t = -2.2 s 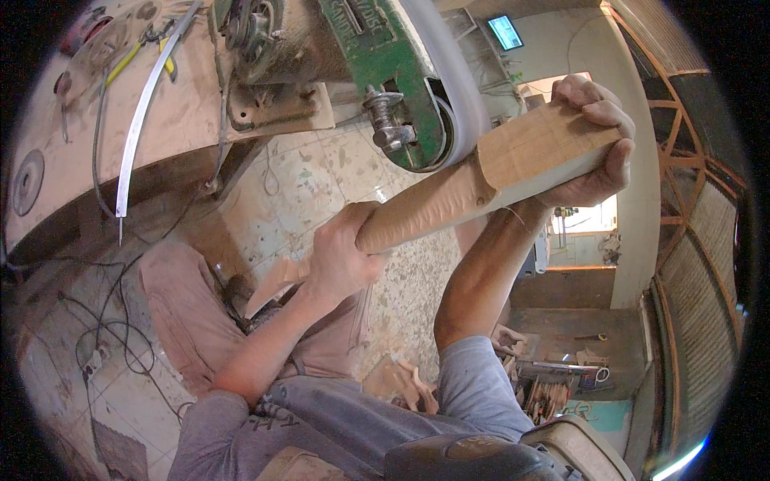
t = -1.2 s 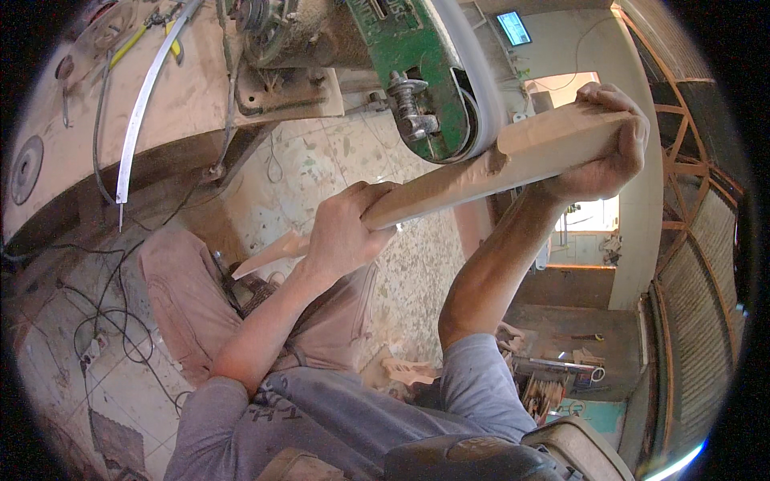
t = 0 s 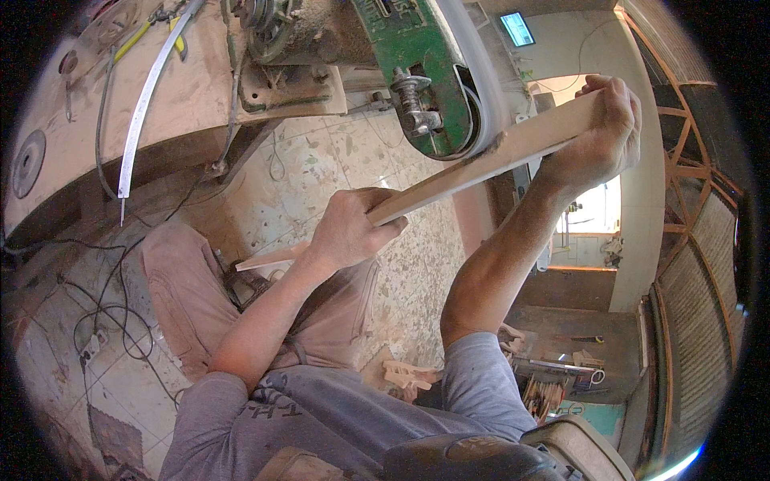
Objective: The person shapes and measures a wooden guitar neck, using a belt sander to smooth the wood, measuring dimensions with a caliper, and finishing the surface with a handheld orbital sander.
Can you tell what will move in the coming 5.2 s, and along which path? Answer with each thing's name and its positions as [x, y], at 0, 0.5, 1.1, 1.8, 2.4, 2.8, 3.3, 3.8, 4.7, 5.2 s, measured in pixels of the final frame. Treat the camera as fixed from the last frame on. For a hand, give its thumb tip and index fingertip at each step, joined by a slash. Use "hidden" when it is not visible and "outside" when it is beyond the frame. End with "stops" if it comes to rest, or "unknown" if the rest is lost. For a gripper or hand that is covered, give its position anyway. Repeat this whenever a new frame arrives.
wooden guitar neck: [443, 184] [439, 186] [449, 196] [447, 203] [450, 195] [451, 202] [448, 197] [445, 192] stops
left hand: [401, 224]/[398, 204] [399, 228]/[393, 209] [405, 244]/[402, 233] [401, 257]/[412, 244] [405, 233]/[399, 209] [393, 242]/[382, 215] [391, 231]/[387, 204] [392, 232]/[393, 202] [394, 223]/[388, 201] [401, 228]/[392, 195]
right hand: [619, 87]/[595, 77] [612, 78]/[589, 78] [598, 69]/[585, 79] [579, 63]/[592, 76] [636, 109]/[602, 69] [641, 154]/[611, 100] [634, 143]/[608, 93] [623, 126]/[623, 103] [615, 101]/[596, 76] [605, 83]/[587, 73]

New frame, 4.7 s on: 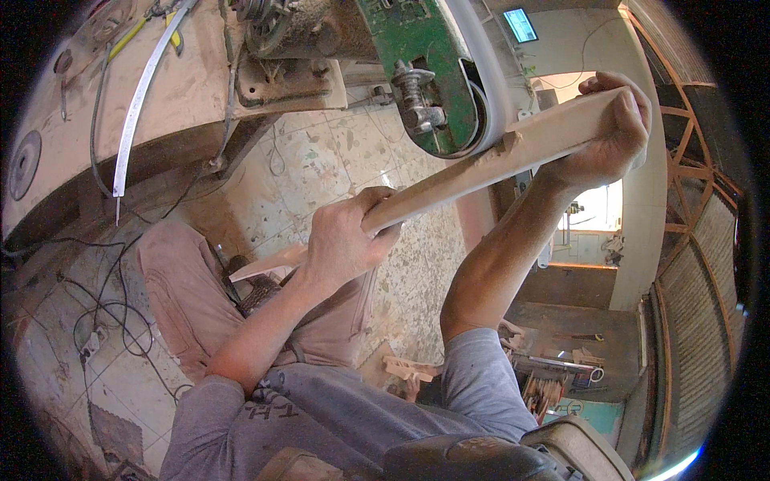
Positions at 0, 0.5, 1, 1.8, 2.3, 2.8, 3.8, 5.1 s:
wooden guitar neck: [443, 186] [441, 186] [443, 190] [450, 206] [448, 202] [455, 191] [448, 192] [443, 181]
left hand: [394, 220]/[388, 198] [401, 225]/[393, 191] [400, 235]/[389, 209] [415, 258]/[393, 243] [416, 253]/[401, 238] [402, 231]/[391, 207] [382, 230]/[372, 204] [395, 218]/[383, 204]
right hand: [624, 99]/[604, 74] [613, 81]/[594, 70] [603, 82]/[588, 80] [585, 84]/[594, 82] [589, 77]/[590, 77] [638, 129]/[610, 73] [641, 158]/[622, 101] [617, 98]/[599, 78]

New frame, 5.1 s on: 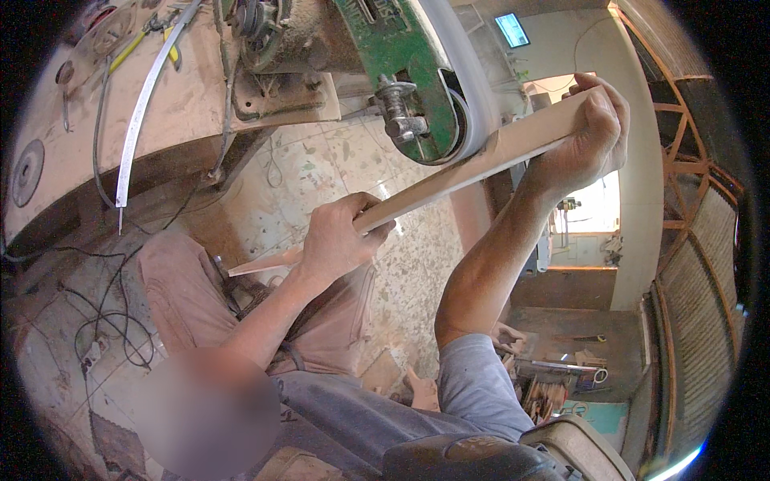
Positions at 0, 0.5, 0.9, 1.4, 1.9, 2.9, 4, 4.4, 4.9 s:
wooden guitar neck: [433, 188] [432, 192] [436, 203] [432, 210] [433, 214] [440, 194] [437, 206] [434, 201] [432, 199]
left hand: [389, 226]/[377, 212] [391, 236]/[377, 216] [393, 255]/[378, 238] [396, 271]/[384, 255] [393, 277]/[381, 256] [408, 246]/[391, 233] [381, 248]/[365, 220] [381, 236]/[369, 216] [379, 235]/[371, 213]
right hand: [599, 97]/[581, 78] [589, 90]/[572, 87] [570, 87]/[572, 86] [571, 85]/[575, 93] [571, 86]/[573, 98] [582, 60]/[560, 49] [623, 151]/[598, 87] [623, 141]/[599, 83] [623, 150]/[603, 109]

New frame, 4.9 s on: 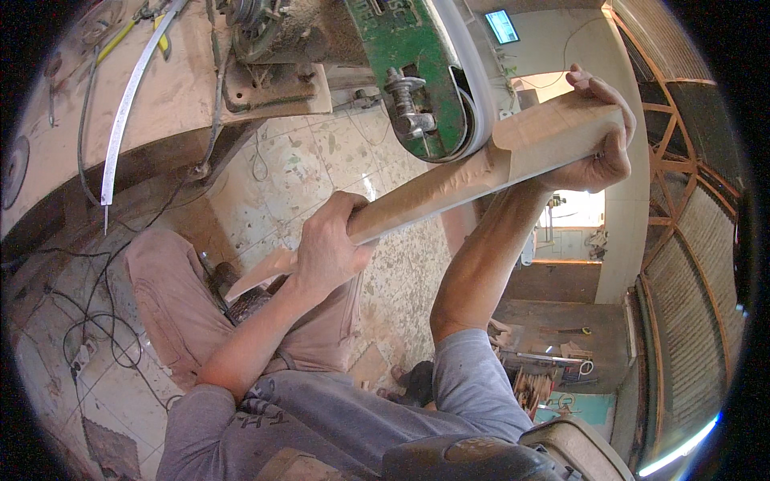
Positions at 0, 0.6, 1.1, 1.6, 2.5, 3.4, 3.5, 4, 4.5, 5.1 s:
left hand: [371, 231]/[363, 208] [370, 227]/[366, 205] [377, 225]/[369, 207] [380, 235]/[372, 218] [363, 240]/[351, 213] [368, 222]/[363, 204] [368, 222]/[362, 203] [377, 233]/[362, 201] [382, 246]/[363, 209] [388, 256]/[373, 219]
right hand: [620, 154]/[603, 113] [604, 118]/[585, 83] [604, 107]/[582, 76] [590, 94]/[575, 81] [618, 169]/[603, 106] [611, 127]/[603, 96] [609, 118]/[590, 89] [593, 101]/[578, 88] [578, 92]/[575, 94] [571, 87]/[573, 92]

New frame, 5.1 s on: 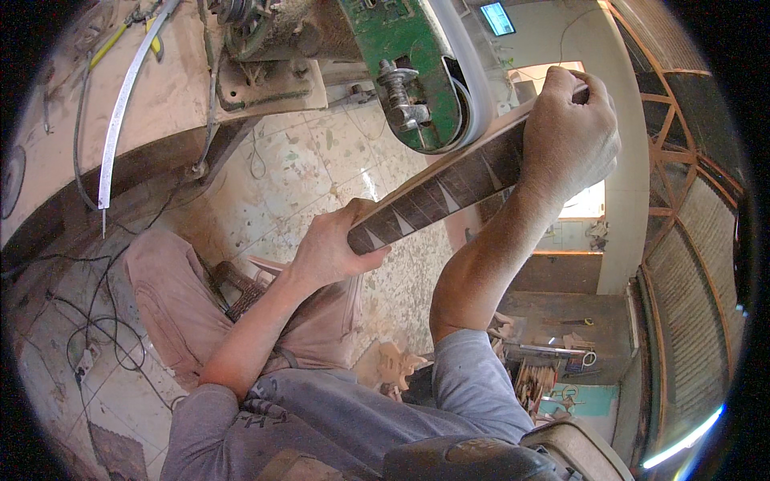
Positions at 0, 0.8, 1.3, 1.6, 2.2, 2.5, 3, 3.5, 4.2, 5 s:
wooden guitar neck: [423, 202] [429, 194] [424, 201] [419, 195] [417, 190] [415, 188] [415, 186] [413, 187] [413, 184] [419, 188]
left hand: [388, 251]/[372, 213] [374, 241]/[361, 211] [364, 251]/[352, 218] [363, 239]/[351, 208] [360, 230]/[356, 199] [360, 228]/[357, 198] [365, 224]/[355, 197] [365, 224]/[353, 189] [365, 224]/[352, 183] [367, 229]/[356, 198]
right hand: [568, 76]/[571, 81] [616, 142]/[602, 78] [611, 157]/[605, 89] [612, 148]/[598, 76] [619, 136]/[601, 77] [618, 126]/[596, 73] [602, 110]/[597, 72] [606, 104]/[584, 68] [596, 94]/[581, 72] [612, 122]/[600, 71]

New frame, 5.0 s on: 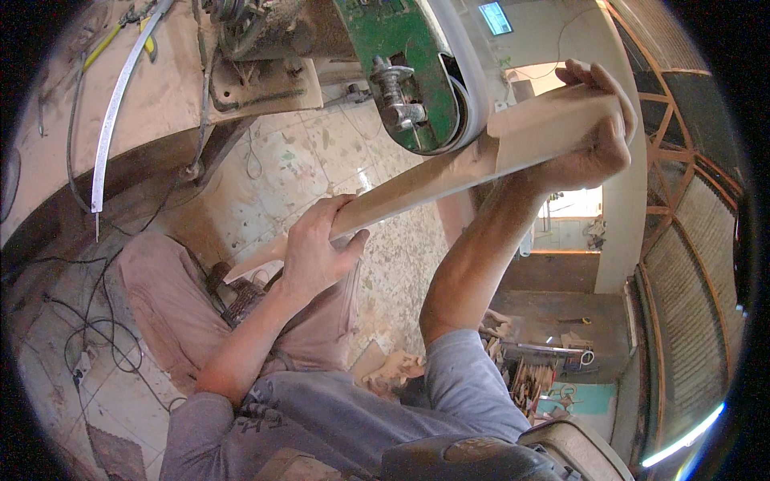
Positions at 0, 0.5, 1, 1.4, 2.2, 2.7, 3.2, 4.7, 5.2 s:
wooden guitar neck: [414, 190] [407, 193] [407, 188] [411, 183] [515, 236] [517, 264] [537, 287] [519, 258] [543, 260]
left hand: [362, 232]/[351, 200] [344, 232]/[336, 203] [352, 226]/[342, 198] [370, 232]/[356, 194] [452, 260]/[498, 215] [486, 236]/[566, 227] [466, 259]/[454, 226] [387, 339]/[394, 295] [401, 342]/[412, 295]
right hand: [611, 122]/[599, 70] [611, 152]/[600, 85] [601, 113]/[589, 77] [570, 82]/[568, 68] [557, 220]/[535, 203] [513, 277]/[497, 261] [511, 307]/[518, 285] [605, 323]/[609, 316] [425, 290]/[430, 270]

